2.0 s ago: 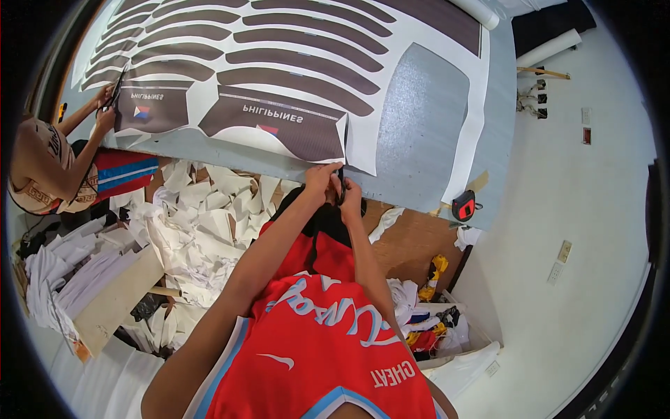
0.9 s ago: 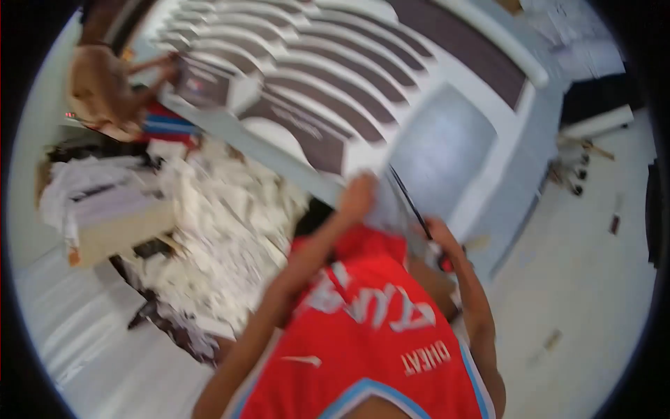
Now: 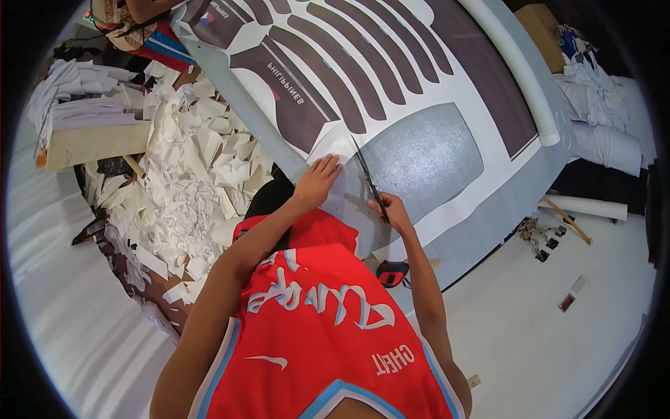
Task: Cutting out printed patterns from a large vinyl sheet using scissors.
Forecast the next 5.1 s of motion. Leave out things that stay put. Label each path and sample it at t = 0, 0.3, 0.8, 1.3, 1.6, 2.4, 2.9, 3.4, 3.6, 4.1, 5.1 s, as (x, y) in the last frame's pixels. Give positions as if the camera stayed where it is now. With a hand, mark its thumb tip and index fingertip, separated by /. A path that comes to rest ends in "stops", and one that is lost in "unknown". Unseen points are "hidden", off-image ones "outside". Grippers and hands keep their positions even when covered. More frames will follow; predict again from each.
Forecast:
large black scissors: (372, 185) (370, 180) (368, 168) (366, 158) (366, 153) (360, 140) (342, 116) (325, 92) (318, 83) (309, 71) (317, 81)
left hand: (326, 181)/(341, 164) (324, 182)/(342, 164) (322, 181)/(341, 164) (323, 191)/(338, 175) (340, 155)/(334, 129) (339, 163)/(334, 136) (342, 165)/(337, 140) (343, 169)/(339, 141) (343, 169)/(338, 140) (343, 170)/(340, 140) (317, 138)/(320, 134)
right hand: (367, 202)/(379, 209) (365, 198)/(378, 205) (361, 183)/(374, 190) (361, 172)/(376, 181) (361, 167)/(377, 175) (356, 152)/(371, 160) (340, 129)/(356, 136) (324, 104)/(341, 112) (315, 92)/(333, 100) (305, 79)/(323, 87) (307, 100)/(325, 103)

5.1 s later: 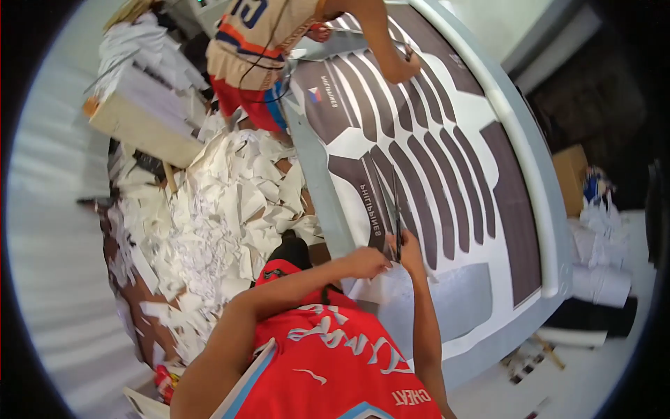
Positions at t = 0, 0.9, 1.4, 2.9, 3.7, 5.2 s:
large black scissors: (398, 222) (292, 169) (293, 156) (325, 162) (349, 282) (403, 315)
brown PHILIPPINES printed panel: (366, 207) (366, 207) (366, 207) (366, 207) (379, 215) (225, 323)
left hand: (382, 272)/(384, 269) (334, 162)/(326, 161) (336, 168)/(327, 161) (336, 167)/(329, 162) (355, 208)/(379, 187) (209, 338)/(229, 352)
right hand: (385, 237)/(396, 243) (277, 172)/(273, 183) (290, 155)/(282, 164) (322, 163)/(312, 173) (332, 275)/(325, 285) (256, 363)/(251, 338)

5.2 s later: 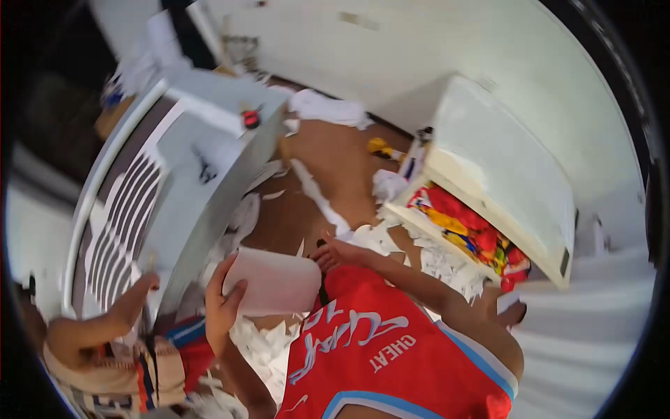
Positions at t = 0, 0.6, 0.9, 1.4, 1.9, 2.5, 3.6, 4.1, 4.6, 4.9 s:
large black scissors: (204, 167) (204, 167) (204, 167) (204, 167) (204, 167) hidden (225, 157) (231, 169) (215, 181) (211, 181)
brown PHILIPPINES printed panel: (274, 283) (398, 186) (347, 184) (238, 199) (122, 155) (87, 290) stops
white sheet with curved brown strips: (128, 204) (128, 204) (128, 204) (128, 204) (128, 204) (128, 204) (128, 204) (145, 185) stops
left hand: (249, 283)/(242, 255) (388, 206)/(380, 165) (325, 220)/(306, 195) (207, 241)/(204, 236) (175, 247)/(166, 259) (183, 247)/(174, 260) (177, 217)/(182, 226) (199, 173)/(203, 178) stops
right hand: (324, 230)/(312, 253) (429, 193)/(413, 187) (380, 181)/(370, 176) (253, 172)/(247, 173) (119, 157)/(114, 159) (86, 298)/(82, 303) (231, 170)/(240, 164) (244, 181)/(247, 179) (221, 192)/(229, 194) (214, 194)/(224, 196)

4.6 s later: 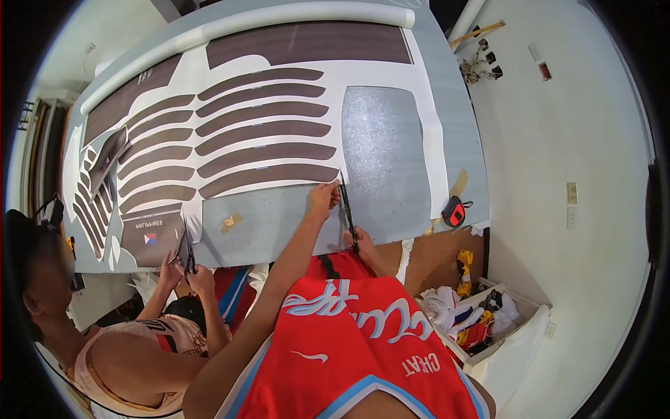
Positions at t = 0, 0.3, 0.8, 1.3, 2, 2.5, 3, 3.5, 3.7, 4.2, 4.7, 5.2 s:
large black scissors: (349, 215) (345, 212) (344, 207) (345, 197) (344, 157) (335, 114) (341, 101) (359, 82) (358, 79) (350, 76) (339, 74) (316, 67)
left hand: (338, 180)/(335, 188) (339, 181)/(335, 187) (338, 180)/(334, 186) (337, 181)/(335, 189) (339, 184)/(337, 191) (336, 188)/(334, 196) (325, 191)/(316, 194) (359, 143)/(335, 135) stops
right hand: (344, 231)/(348, 238) (336, 227)/(341, 234) (338, 220)/(342, 231) (337, 206)/(341, 218) (335, 162)/(342, 177) (327, 117)/(335, 131) (342, 107)/(356, 119) (363, 94)/(379, 94) (367, 91)/(382, 88) (361, 86)/(374, 84) (350, 83)/(362, 80) (326, 76)/(338, 73)

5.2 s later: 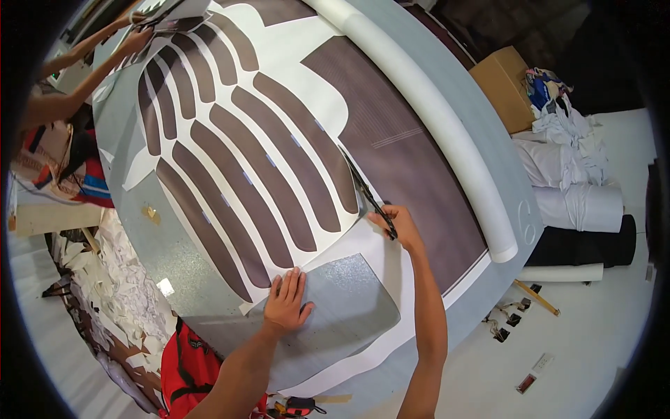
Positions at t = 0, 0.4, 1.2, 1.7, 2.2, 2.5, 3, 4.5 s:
large black scissors: (371, 199) (363, 173) (323, 116) (311, 94) (335, 109) (301, 151) (198, 264) (173, 189)
left hand: (311, 305)/(302, 276) (312, 306)/(302, 277) (315, 308)/(307, 280) (319, 308)/(311, 282) (320, 300)/(313, 273) (315, 297)/(317, 277) (168, 221)/(170, 199) (153, 204)/(156, 185)
right hand: (367, 215)/(382, 226) (356, 183)/(373, 194) (321, 126)/(338, 136) (311, 104)/(331, 108) (332, 121)/(354, 131) (298, 186)/(316, 195) (198, 285)/(201, 294) (166, 206)/(178, 217)

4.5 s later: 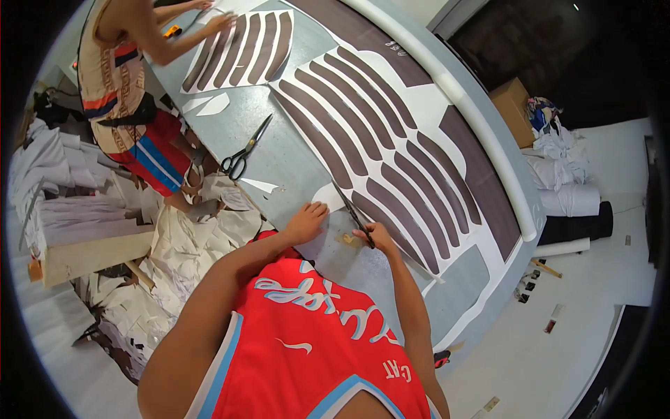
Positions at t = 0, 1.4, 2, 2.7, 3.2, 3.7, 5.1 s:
large black scissors: (355, 217) (326, 222) (330, 212) (347, 200) (360, 185) (373, 175) (344, 245)
left hand: (321, 231)/(325, 213) (342, 194)/(337, 196) (339, 197)/(332, 197) (340, 196)/(337, 197) (339, 196)/(332, 197) (339, 198)/(333, 198) (361, 205)/(370, 198)
right hand: (352, 232)/(364, 239) (313, 222)/(308, 235) (319, 210)/(312, 227) (338, 196)/(331, 211) (352, 182)/(347, 198) (365, 165)/(357, 182) (327, 250)/(334, 263)

